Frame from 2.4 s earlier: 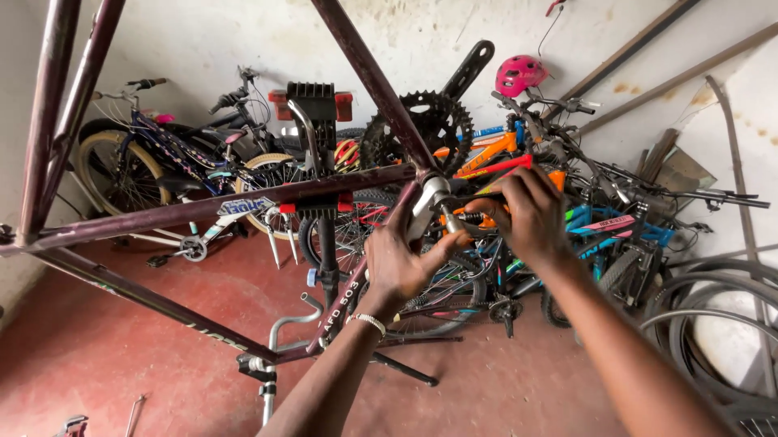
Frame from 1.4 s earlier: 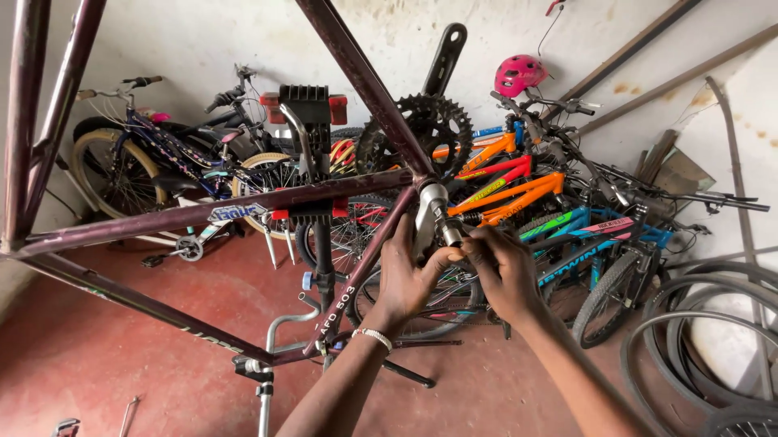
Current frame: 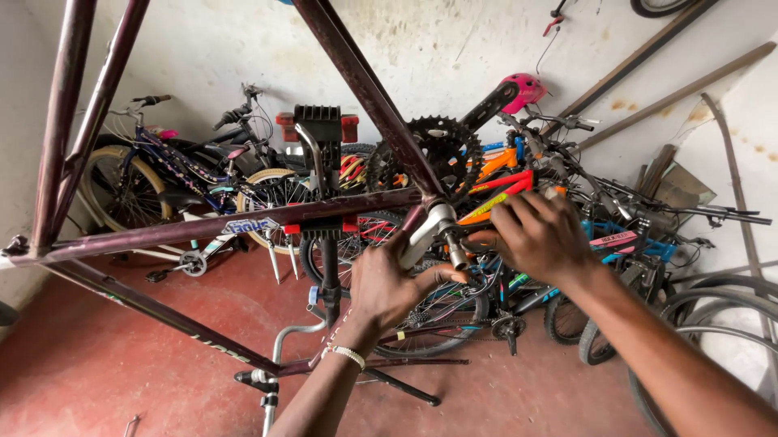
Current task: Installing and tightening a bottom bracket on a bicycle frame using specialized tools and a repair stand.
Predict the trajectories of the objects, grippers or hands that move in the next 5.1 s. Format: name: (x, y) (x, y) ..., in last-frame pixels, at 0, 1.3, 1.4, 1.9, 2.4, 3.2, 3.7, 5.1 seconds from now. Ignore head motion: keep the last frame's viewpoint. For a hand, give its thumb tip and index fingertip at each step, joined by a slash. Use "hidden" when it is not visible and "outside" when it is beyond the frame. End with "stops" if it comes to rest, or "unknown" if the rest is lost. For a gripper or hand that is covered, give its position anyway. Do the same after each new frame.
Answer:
green-handled wrench: (484, 223) (493, 224) (484, 218) (484, 204) (474, 196) (485, 241) (480, 200) (492, 229)
silver crank arm: (423, 237) (428, 220) (429, 221) (431, 219) (428, 221) stops
left hand: (465, 271)/(421, 233) (477, 263)/(422, 209) (478, 263)/(423, 208) (479, 261)/(427, 210) (475, 257)/(426, 208) stops
right hand: (469, 237)/(500, 219) (486, 233)/(493, 223) (483, 221)/(492, 208) (488, 209)/(494, 201) (477, 202)/(483, 188) (474, 255)/(477, 250) (480, 204)/(484, 189) (490, 235)/(499, 235)

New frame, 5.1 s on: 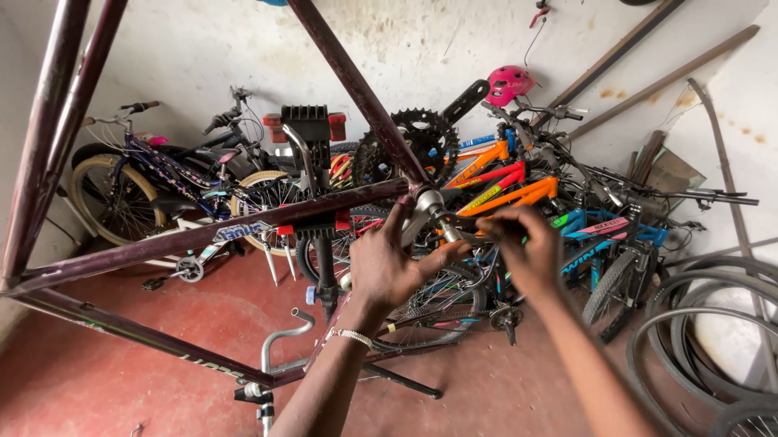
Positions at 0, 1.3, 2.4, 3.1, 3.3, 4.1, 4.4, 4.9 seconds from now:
green-handled wrench: (481, 220) (439, 237) (451, 234) (451, 228) (465, 231) (448, 228) (436, 224) (446, 234)
silver crank arm: (418, 218) (413, 222) (415, 230) (419, 218) (415, 221) (407, 223) (410, 221) (412, 239)
left hand: (458, 246)/(412, 204) (459, 243)/(413, 210) (427, 241)/(415, 248) (419, 224)/(416, 219) (423, 231)/(415, 281) (423, 231)/(400, 275) (423, 229)/(411, 270) (376, 223)/(402, 267)
right hand: (479, 226)/(489, 225) (442, 253)/(425, 265) (430, 233)/(436, 265) (439, 231)/(441, 256) (456, 229)/(460, 250) (430, 225)/(443, 229) (428, 219)/(424, 232) (421, 273)/(406, 263)

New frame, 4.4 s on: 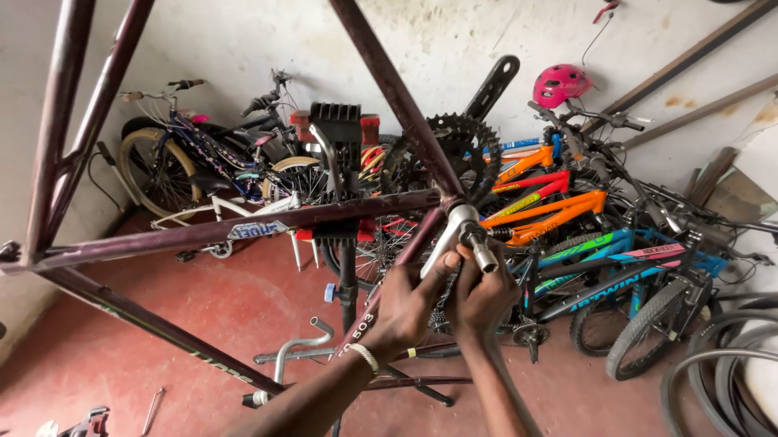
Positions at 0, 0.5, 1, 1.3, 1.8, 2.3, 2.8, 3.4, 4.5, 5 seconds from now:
green-handled wrench: (474, 249) (486, 264) (490, 285) (489, 309) (465, 302) (491, 319) (461, 333) (450, 335) (472, 313) (465, 335)
steel crank puller tool: (480, 250) (481, 271) (480, 296) (472, 310) (452, 301) (471, 300) (460, 289) (443, 292) (462, 284) (467, 287)
silver crank arm: (445, 243) (446, 265) (442, 277) (444, 292) (429, 278) (443, 281) (466, 272) (473, 276) (465, 269) (454, 270)
black chainring with crank: (446, 161) (460, 168) (480, 178) (482, 201) (478, 203) (479, 196) (498, 201) (505, 214) (481, 202) (460, 186)
maroon bicycle frame: (257, 225) (260, 237) (277, 234) (285, 233) (280, 232) (284, 245) (290, 248) (286, 234) (267, 249) (240, 258)
left hand: (460, 255)/(441, 297) (407, 244)/(431, 293) (438, 303)/(403, 287) (453, 314)/(434, 342) (426, 324)/(415, 344) (443, 312)/(439, 354) (507, 323)/(487, 276) (532, 319)/(523, 321) (526, 298)/(514, 303) (471, 295)/(489, 291)
right hand: (466, 244)/(459, 255) (452, 307)/(436, 289) (453, 310)/(431, 292) (447, 361)/(423, 314) (422, 307)/(411, 336) (446, 332)/(422, 333) (442, 314)/(435, 315) (430, 351)/(423, 334) (451, 317)/(468, 321) (469, 311)/(480, 309)

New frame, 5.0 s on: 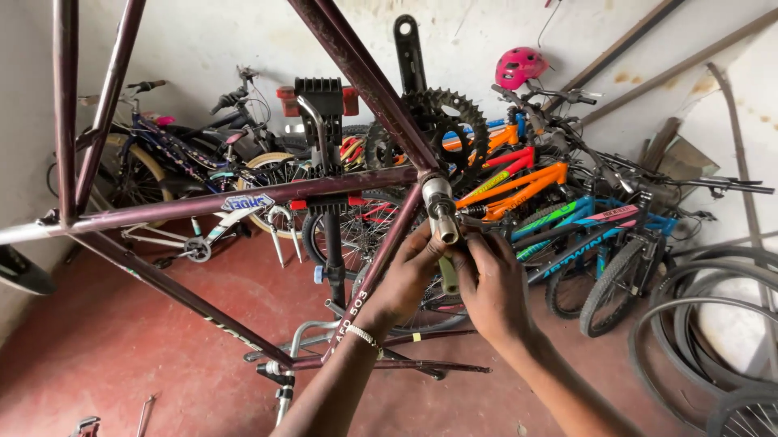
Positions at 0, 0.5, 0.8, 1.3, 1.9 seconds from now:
green-handled wrench: (447, 265) (456, 247) (465, 223) (464, 215) (459, 226)
silver crank arm: (434, 211) (428, 214) (420, 214) stops
left hand: (450, 228)/(465, 227) (436, 226)/(449, 248) (431, 227)/(433, 254) (428, 234)/(420, 264) (432, 232)/(423, 264)
right hand: (449, 243)/(458, 241) (450, 251)/(444, 258) (475, 230)/(460, 231) (461, 222)/(445, 242) (456, 226)/(451, 259)

